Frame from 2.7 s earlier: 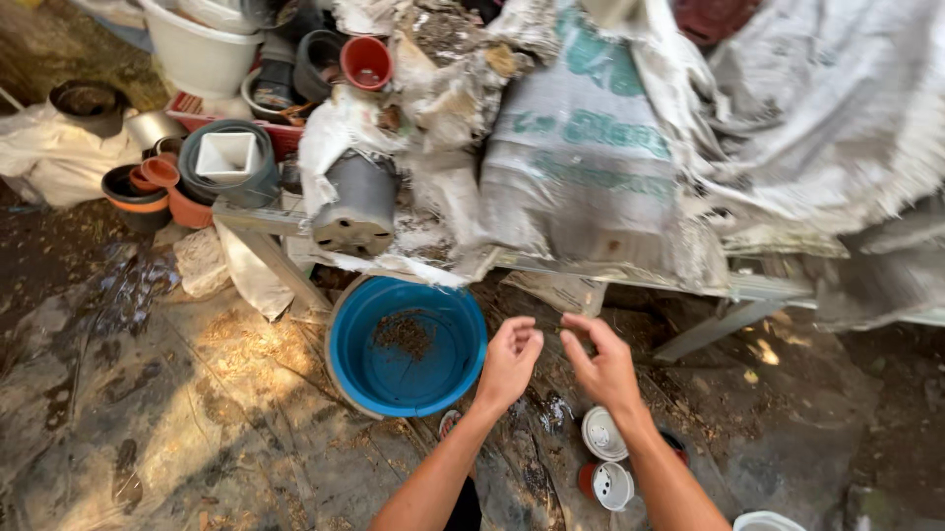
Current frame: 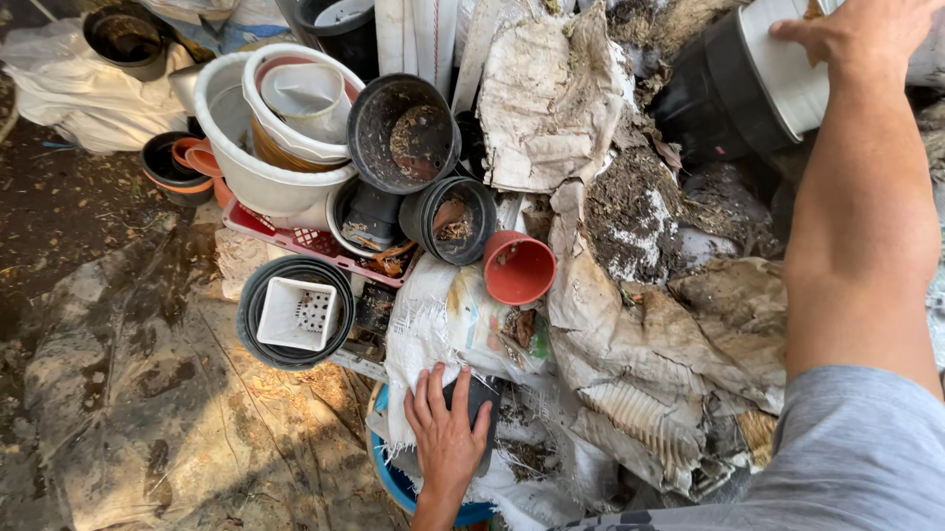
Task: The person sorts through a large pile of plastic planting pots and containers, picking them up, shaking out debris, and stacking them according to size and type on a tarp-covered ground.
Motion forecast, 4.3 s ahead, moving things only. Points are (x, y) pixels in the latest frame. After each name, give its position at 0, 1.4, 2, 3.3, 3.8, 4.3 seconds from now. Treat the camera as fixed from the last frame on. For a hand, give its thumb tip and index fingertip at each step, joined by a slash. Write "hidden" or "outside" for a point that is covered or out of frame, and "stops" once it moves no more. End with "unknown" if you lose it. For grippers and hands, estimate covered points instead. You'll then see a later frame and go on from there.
stack of large black and white pots: hidden (730, 82) (718, 115) (694, 66) (817, 200) outside
left hand: (488, 407)/(464, 372) (484, 393)/(459, 360) (625, 276)/(607, 242) (649, 22)/(678, 31) unknown

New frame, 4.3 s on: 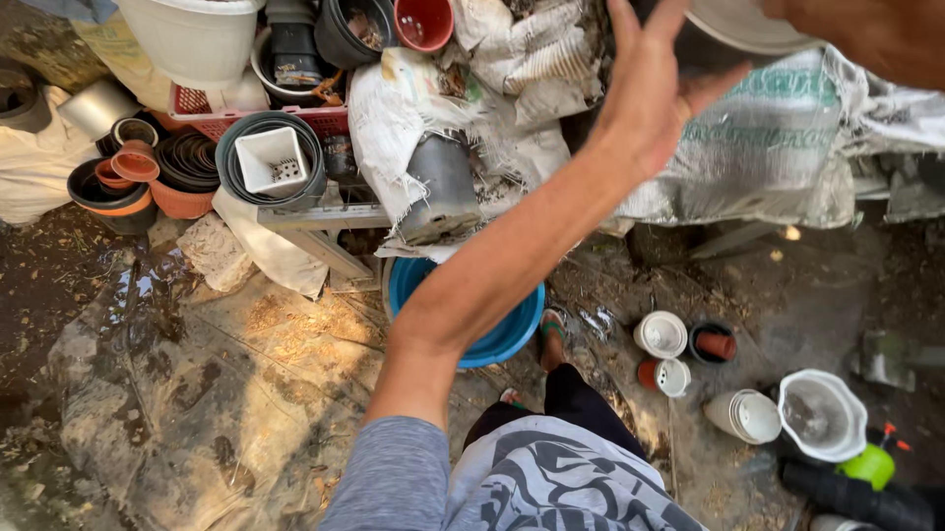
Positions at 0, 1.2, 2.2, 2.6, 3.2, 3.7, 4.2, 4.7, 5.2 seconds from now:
stack of large black and white pots: (723, 30) outside (650, 500) (653, 500) (656, 496) (666, 505) (657, 503) (672, 501) (638, 438)
left hand: outside outside/(731, 524) (636, 519)/(658, 510) (630, 516)/(651, 514) (625, 516)/(637, 507) (638, 515)/(657, 513) outside/(665, 516) (658, 469)/(678, 455) (618, 424)/(617, 408)
right hand: (816, 43)/(816, 7) outside (636, 527)/(636, 525) (662, 488)/(673, 486) (684, 457)/(704, 449) outside (632, 523)/(634, 520) outside outside

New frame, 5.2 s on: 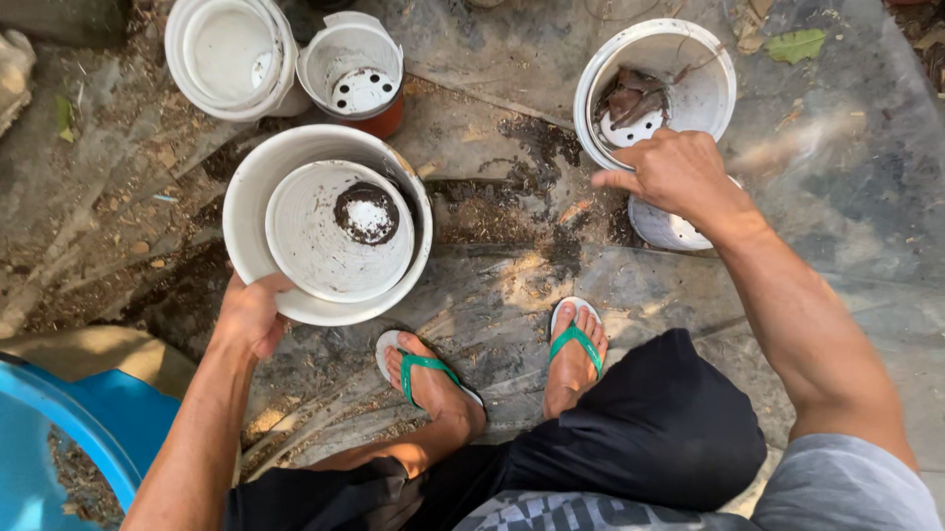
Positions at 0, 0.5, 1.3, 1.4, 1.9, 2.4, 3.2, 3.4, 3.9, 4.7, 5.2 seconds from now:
stack of large black and white pots: (328, 224) (315, 224) (319, 234) (312, 235) (294, 234) stops
thin white pot with dead leaves: (657, 91) (881, 48) (829, 178) stops
bluish-white ridged pot with soil patch: (675, 107) (661, 87) (677, 117) (672, 112) (682, 108) (888, 68) outside stops
white pot with soil ring: hidden hidden hidden hidden hidden (642, 103) (665, 128) (660, 138) (647, 185) (735, 179) (851, 40)
cream ribbed pot: hidden hidden hidden hidden hidden hidden hidden hidden hidden (616, 156) (586, 142)
left hand: (289, 281)/(282, 259) (277, 278)/(277, 265) (275, 281)/(257, 256) (264, 277)/(232, 252) (405, 209)/(400, 149) (534, 184)/(527, 157) (589, 154)/(564, 140) (599, 147)/(580, 140) (579, 205)/(566, 192) (571, 172)/(563, 157) (530, 161)/(520, 158)
right hand: (601, 181)/(626, 163) (801, 109)/(814, 138) (722, 120)/(756, 88) (723, 107)/(743, 85) (746, 89)/(764, 80) (886, 102)/(876, 85) (778, 87)/(785, 84) (716, 131)/(735, 115) (706, 163)/(726, 159) (815, 162)/(814, 146) (892, 70)/(901, 66)

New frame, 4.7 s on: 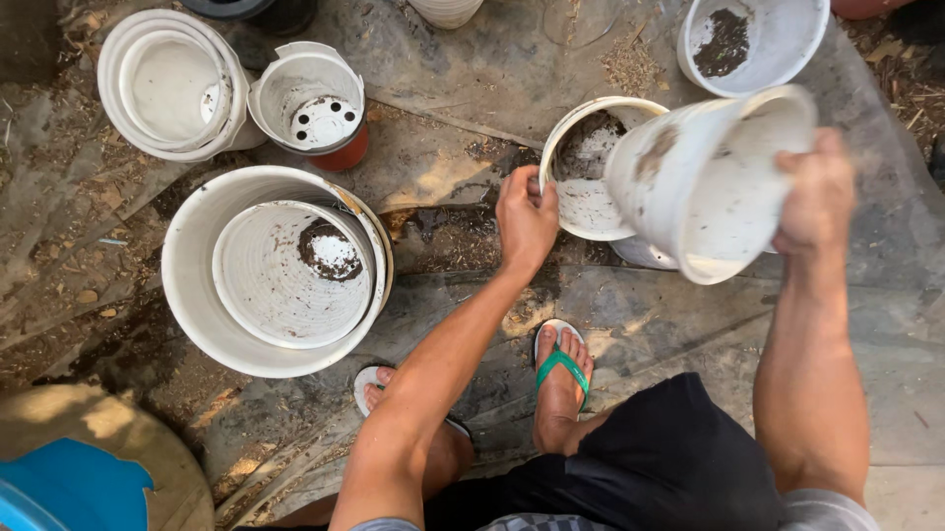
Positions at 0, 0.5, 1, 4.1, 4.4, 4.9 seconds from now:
white pot with soil ring: (712, 180) (813, 35) (718, 35) stops
cream ribbed pot: (594, 165) (562, 151) (573, 153) (559, 159) (555, 141) (515, 130)
stack of small white pots: (446, 12) (446, 12) hidden outside (568, 1) (559, 120)
left hand: (550, 184)/(540, 169) (508, 173)/(497, 170) (514, 182)/(506, 184) (520, 183)/(511, 186) (506, 168)/(499, 175) (502, 156)/(504, 165)
right hand: (788, 161)/(786, 145) (854, 65)/(862, 60) (624, 138)/(642, 135) outside (708, 60)/(701, 29) (643, 130)/(635, 116)

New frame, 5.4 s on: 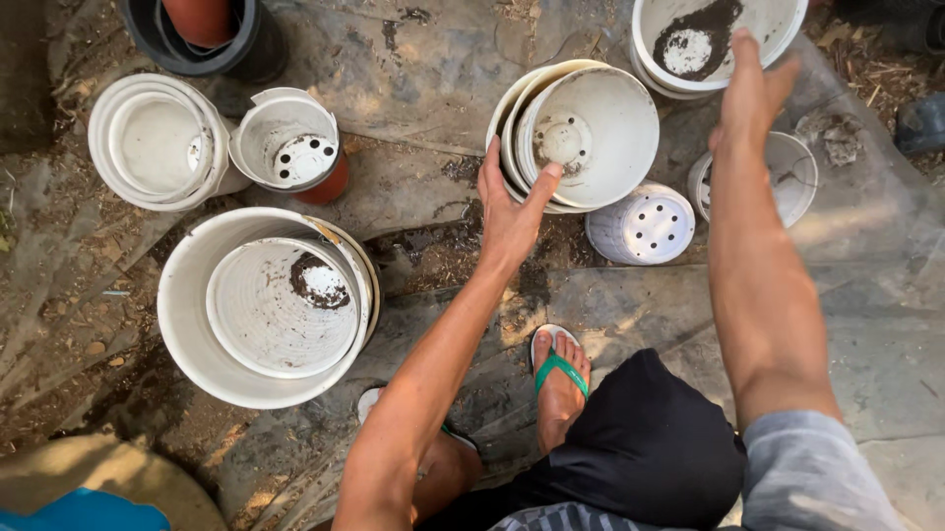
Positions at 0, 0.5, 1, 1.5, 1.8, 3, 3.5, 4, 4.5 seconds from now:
bluish-white ridged pot with soil patch: (650, 74) (650, 74) (650, 74) (650, 74) (650, 74) (650, 74) (581, 62) (546, 71) (560, 74)
white pot with soil ring: (713, 32) (799, 55) (877, 123) (852, 170) (877, 166) outside (647, 32) (611, 34) (627, 35)
cream ribbed pot: (517, 125) (518, 125) (507, 118) (523, 79) (521, 71) (553, 79) (549, 109) (541, 115) (520, 140)
stack of small white pots: (588, 137) (590, 137) (581, 130) (571, 131) (568, 132) (555, 146) (541, 189) (535, 198) (506, 224)
left hand: (556, 170)/(490, 138) (554, 169)/(492, 140) (545, 161)/(488, 131) (508, 138)/(501, 104) (494, 120)/(491, 104) (503, 131)/(489, 129) (492, 172)/(479, 169) (486, 179)/(476, 177) (465, 211)/(433, 177)
right hand: (744, 43)/(787, 45) (803, 92)/(802, 73) outside/(915, 92) (936, 185)/(892, 136) (939, 185)/(907, 141) outside (677, 57)/(666, 52) (658, 41)/(673, 32) (587, 172)/(587, 144)

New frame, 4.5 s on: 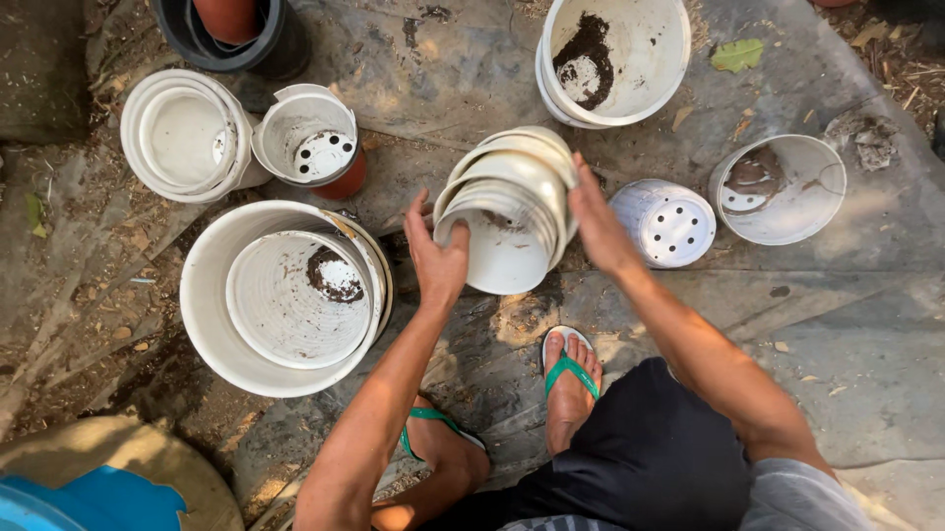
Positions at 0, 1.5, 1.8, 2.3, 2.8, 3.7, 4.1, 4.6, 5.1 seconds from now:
small ribbed white pot with drainage holes: (663, 224) (663, 224) (663, 224) (663, 224) (663, 224) (647, 209) (636, 223) (653, 240) (689, 287)
bluish-white ridged pot with soil patch: (551, 91) hidden (582, 111) (613, 62) (648, 104) (647, 84) stops
white pot with soil ring: (616, 53) (593, 113) (601, 109) (635, 59) (667, 98) (665, 89) stops
cream ribbed pot: (514, 155) (632, 92) (630, 93) (660, 36) (692, 73) (701, 78) stops
stack of small white pots: (499, 236) (681, 23) (674, 25) (709, 5) (758, 27) (781, 52) stops
small black pot: hidden hidden hidden hidden hidden hidden (639, 168) (639, 168) (669, 194)
left hand: (458, 223)/(428, 190) outside (537, 12)/(528, 20) outside (626, 51)/(602, 66) (595, 142)/(568, 137) (600, 218)/(594, 208) (605, 219)/(566, 197) (641, 214)/(620, 191)
right hand: (576, 187)/(581, 158) (696, 42)/(681, 41) (683, 65)/(664, 52) outside (791, 10)/(757, 15) (628, 255)/(652, 180) (650, 263)/(703, 202) (656, 263)/(712, 219) (706, 324)/(762, 290)

